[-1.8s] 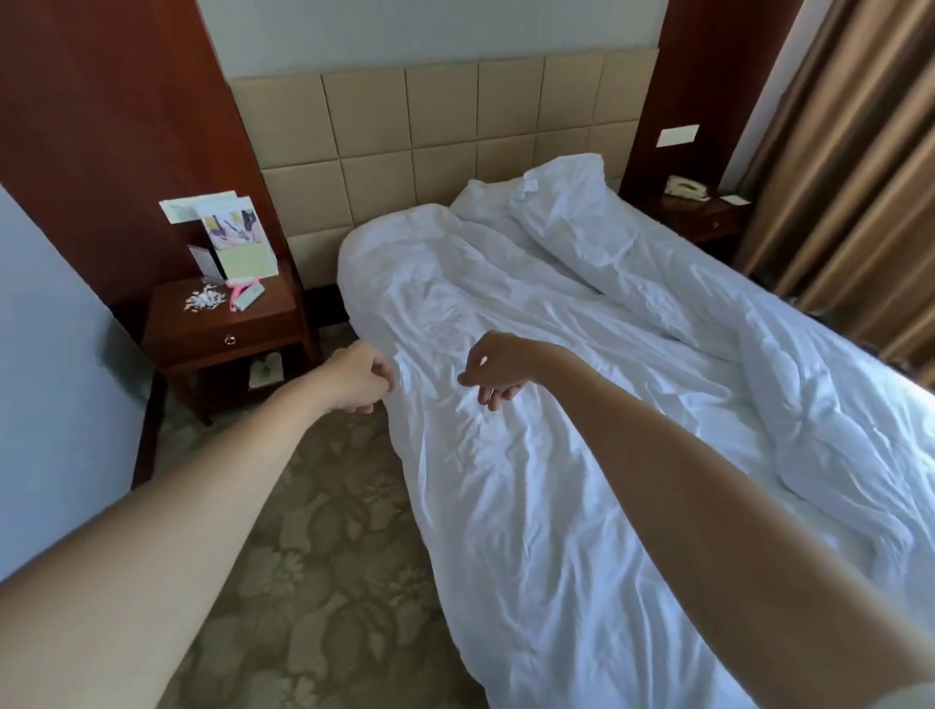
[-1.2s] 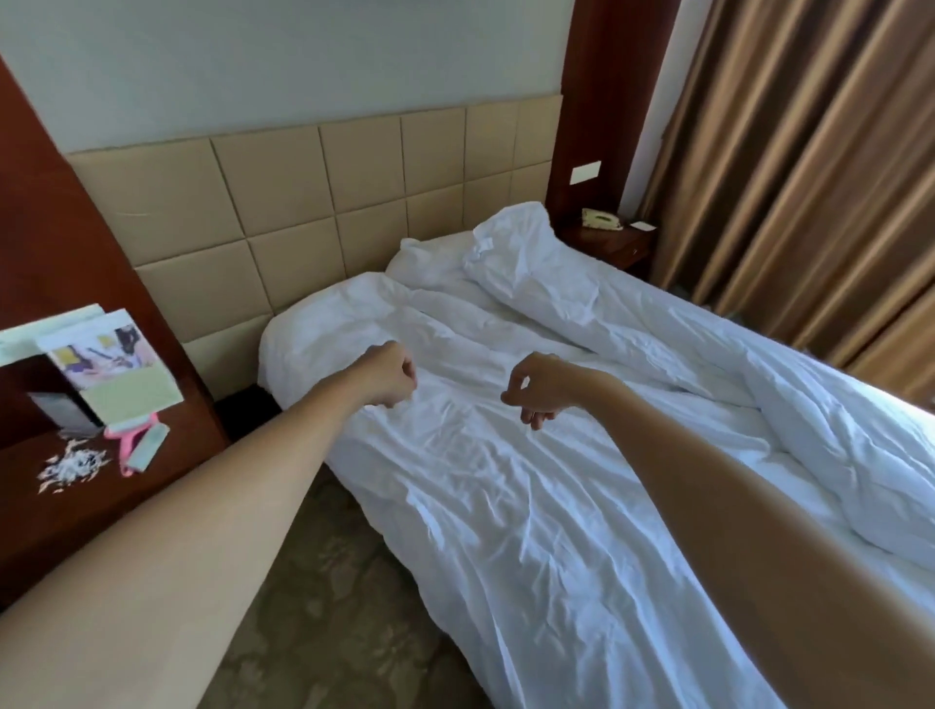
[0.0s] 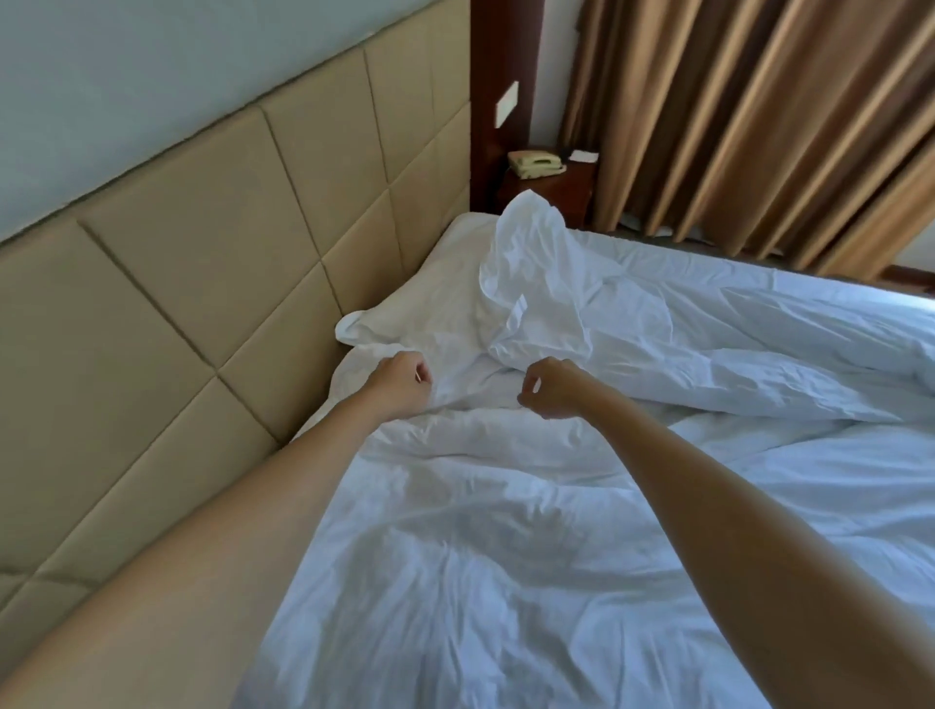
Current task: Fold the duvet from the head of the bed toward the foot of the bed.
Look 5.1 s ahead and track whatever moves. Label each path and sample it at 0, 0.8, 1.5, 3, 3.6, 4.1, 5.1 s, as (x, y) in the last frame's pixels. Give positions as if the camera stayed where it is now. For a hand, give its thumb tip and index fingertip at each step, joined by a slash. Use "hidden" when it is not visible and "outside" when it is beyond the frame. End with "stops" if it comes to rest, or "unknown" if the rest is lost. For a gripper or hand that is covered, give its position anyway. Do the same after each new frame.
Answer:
white duvet: (614, 490) (614, 490) (561, 324) (551, 391) (505, 419) (420, 468) (413, 512)
left hand: (423, 381)/(429, 385) (480, 279)/(448, 274) (464, 206)/(451, 215) (368, 363)/(370, 369) (317, 434)/(317, 428) (267, 553)/(238, 541) (253, 626)/(232, 655)
right hand: (525, 396)/(531, 403) (472, 300)/(508, 274) (437, 253)/(463, 220) (433, 372)/(446, 383) (391, 448)/(386, 453) (286, 546)/(284, 504) (263, 548)/(294, 506)

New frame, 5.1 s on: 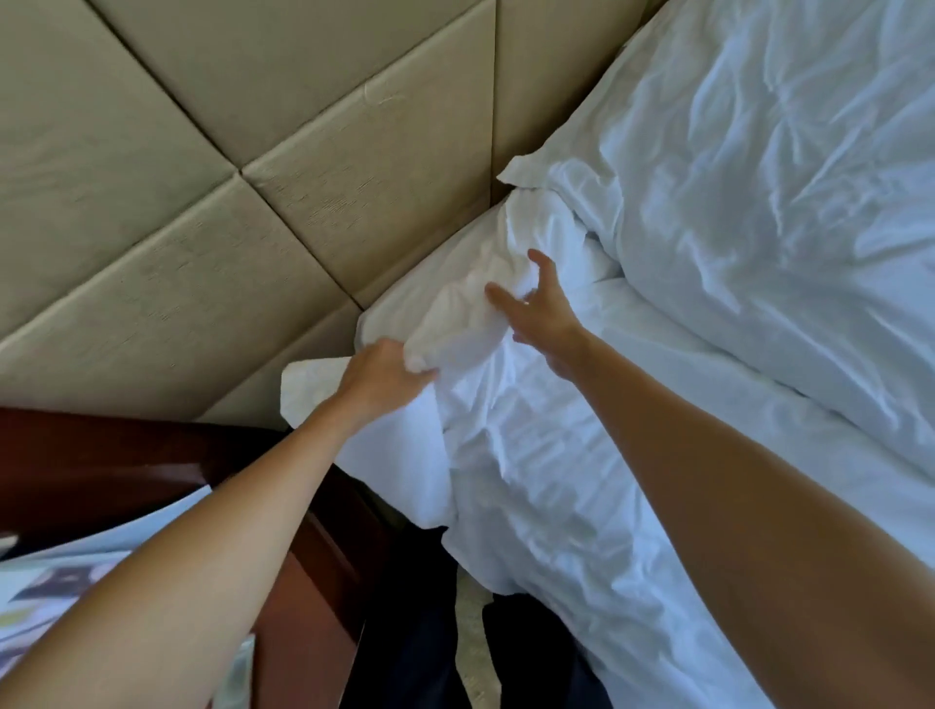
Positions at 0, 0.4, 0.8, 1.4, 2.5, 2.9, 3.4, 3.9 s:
white duvet: (687, 336) (888, 393) outside outside outside outside outside (902, 146)
left hand: (442, 366)/(415, 382) (687, 476)/(658, 375) (732, 389)/(656, 329) unknown
right hand: (488, 285)/(528, 253) (664, 288)/(651, 263) (850, 382)/(811, 260) unknown

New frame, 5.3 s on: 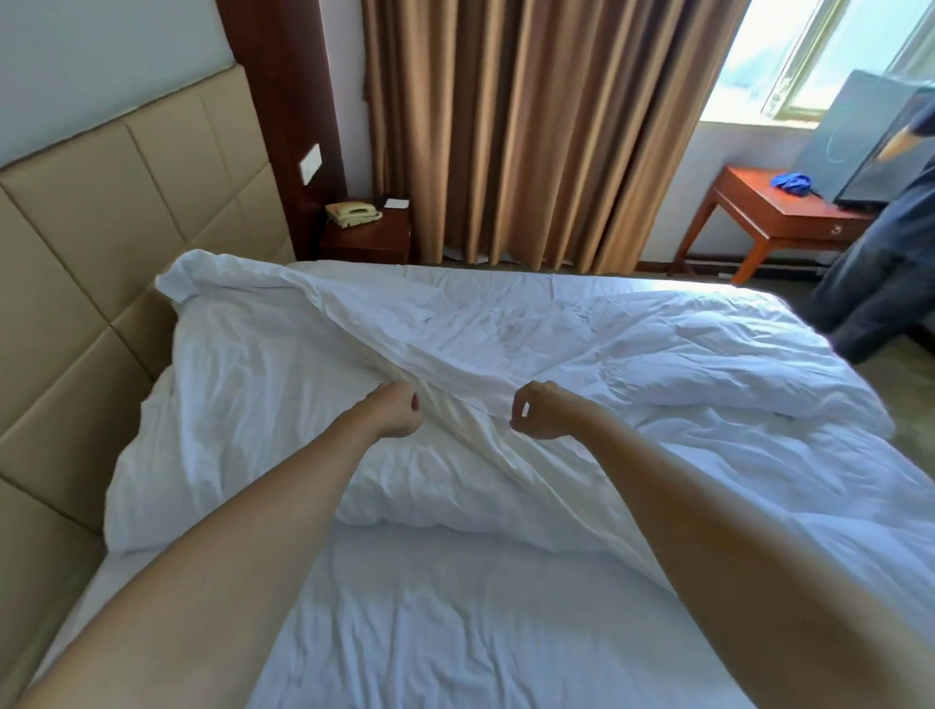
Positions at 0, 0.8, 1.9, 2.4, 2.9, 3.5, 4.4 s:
white duvet: (541, 409) (541, 409) (541, 409) (656, 466) (726, 442) (757, 433) (772, 410)
left hand: (415, 414)/(410, 417) (652, 467)/(641, 469) (765, 595)/(702, 590) (826, 601)/(787, 581) outside outside outside
right hand: (515, 417)/(521, 417) (760, 482)/(757, 493) (771, 573)/(728, 541) (787, 603)/(745, 557) (930, 520)/(897, 505) outside outside

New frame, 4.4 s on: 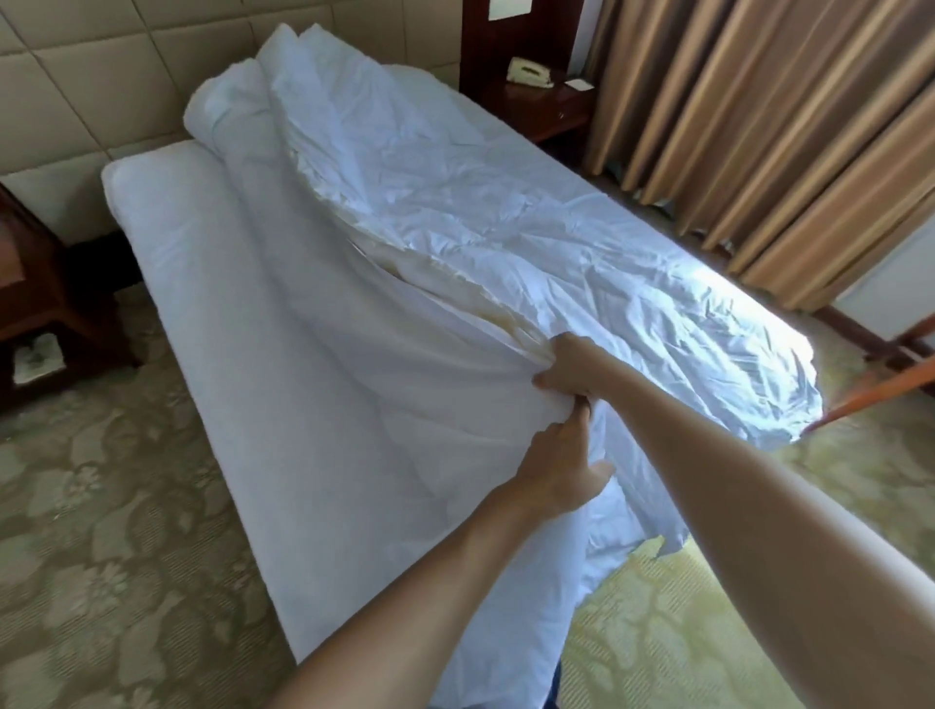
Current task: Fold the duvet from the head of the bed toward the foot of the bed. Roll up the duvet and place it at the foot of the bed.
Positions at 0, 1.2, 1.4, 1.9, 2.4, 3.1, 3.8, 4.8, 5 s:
white duvet: (482, 314) (522, 280) (525, 277) (599, 264) (554, 251) stops
left hand: (610, 460)/(583, 388) (727, 304)/(707, 295) (747, 275)/(741, 272) outside/(883, 186) (799, 250)/(803, 253) (808, 197)/(796, 206) (820, 128)/(804, 137) (633, 20)/(626, 33) (598, 29)/(594, 41)
right hand: (535, 381)/(552, 363) (642, 257)/(658, 264) (664, 223)/(669, 237) (820, 156)/(817, 164) (781, 215)/(777, 230) (845, 183)/(839, 194) (860, 103)/(856, 115) outside/(620, 5) outside/(574, 8)

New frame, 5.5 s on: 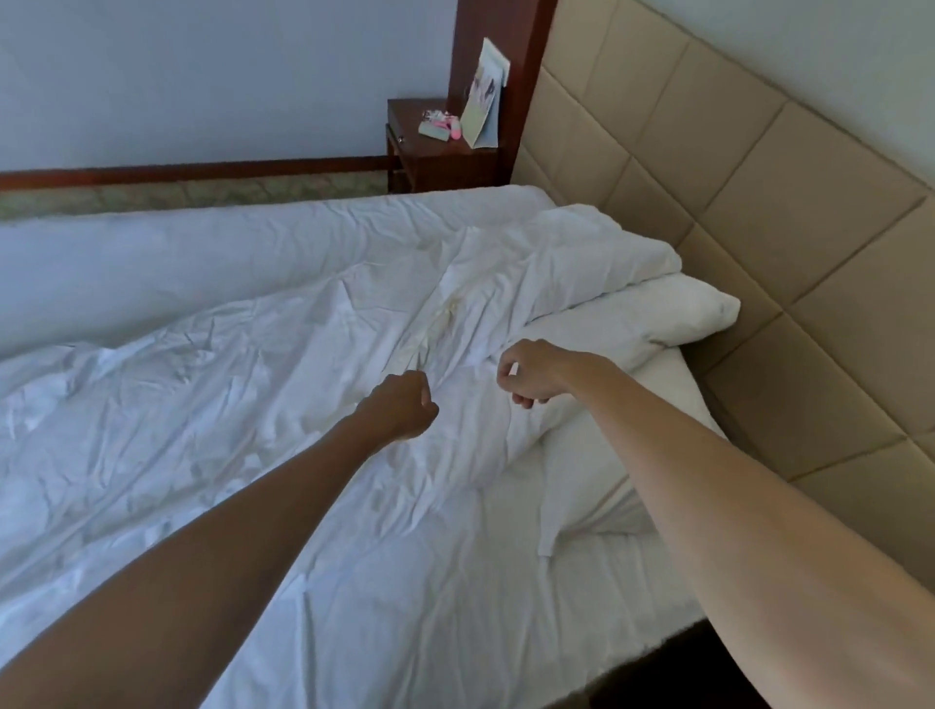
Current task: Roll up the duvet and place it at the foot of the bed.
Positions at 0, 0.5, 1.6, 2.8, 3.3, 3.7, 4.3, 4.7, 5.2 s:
white duvet: (292, 387) (292, 387) (409, 377) (513, 321) (487, 332) (378, 364) (329, 415) (364, 388) (341, 381)
left hand: (431, 402)/(424, 398) (431, 395)/(403, 349) (484, 405)/(480, 417) (623, 343)/(618, 319) (613, 332)/(597, 335) (476, 393)/(492, 392) (421, 423)/(383, 369) (431, 385)/(400, 338) (407, 389)/(403, 388)
right hand: (506, 376)/(506, 386) (467, 346)/(446, 311) (548, 380)/(544, 378) (667, 309)/(649, 328) (608, 306)/(613, 294) (414, 407)/(409, 407) (423, 437)/(423, 409) (535, 345)/(534, 375) (421, 265)/(428, 240)

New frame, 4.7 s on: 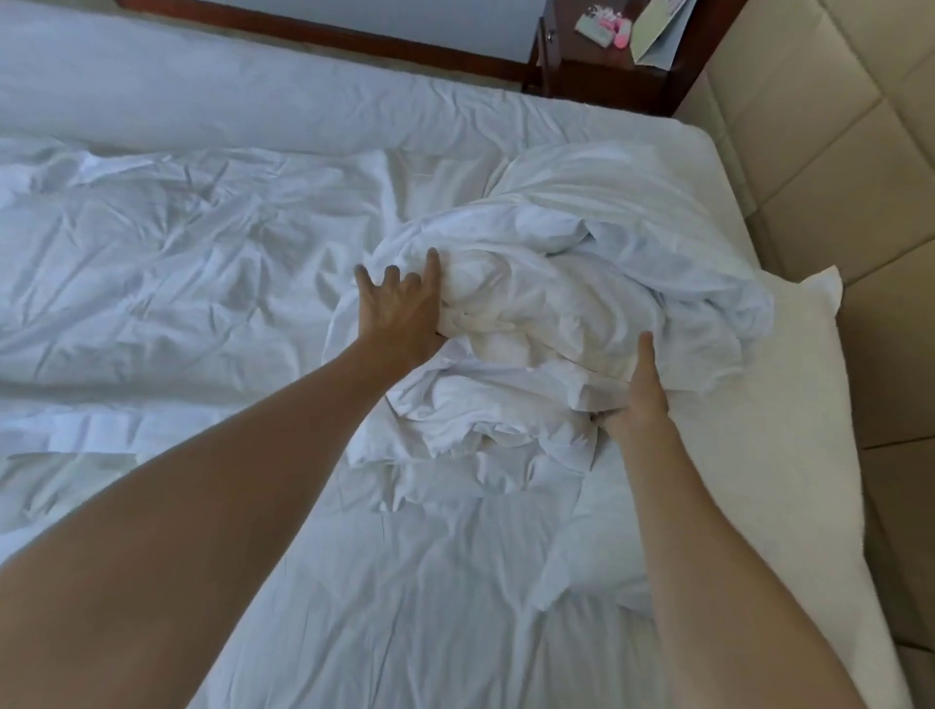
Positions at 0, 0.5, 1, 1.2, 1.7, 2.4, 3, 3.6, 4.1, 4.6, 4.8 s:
white duvet: (351, 300) (314, 276) (229, 303) (245, 306) (215, 304) (189, 336) (248, 288) (232, 304) stops
left hand: (453, 330)/(430, 245) (415, 323)/(413, 321) (295, 321)/(330, 348) (359, 381)/(345, 378) (255, 399)/(248, 397) (214, 429)/(218, 423) (395, 319)/(361, 223) (296, 382)/(278, 337) outside outside outside
right hand: (631, 325)/(610, 369) (491, 128)/(520, 99) (421, 357)/(476, 291) (467, 361)/(508, 351) (467, 338)/(474, 350) (496, 390)/(502, 403) (406, 269)/(430, 234) (334, 349)/(376, 303) outside outside outside

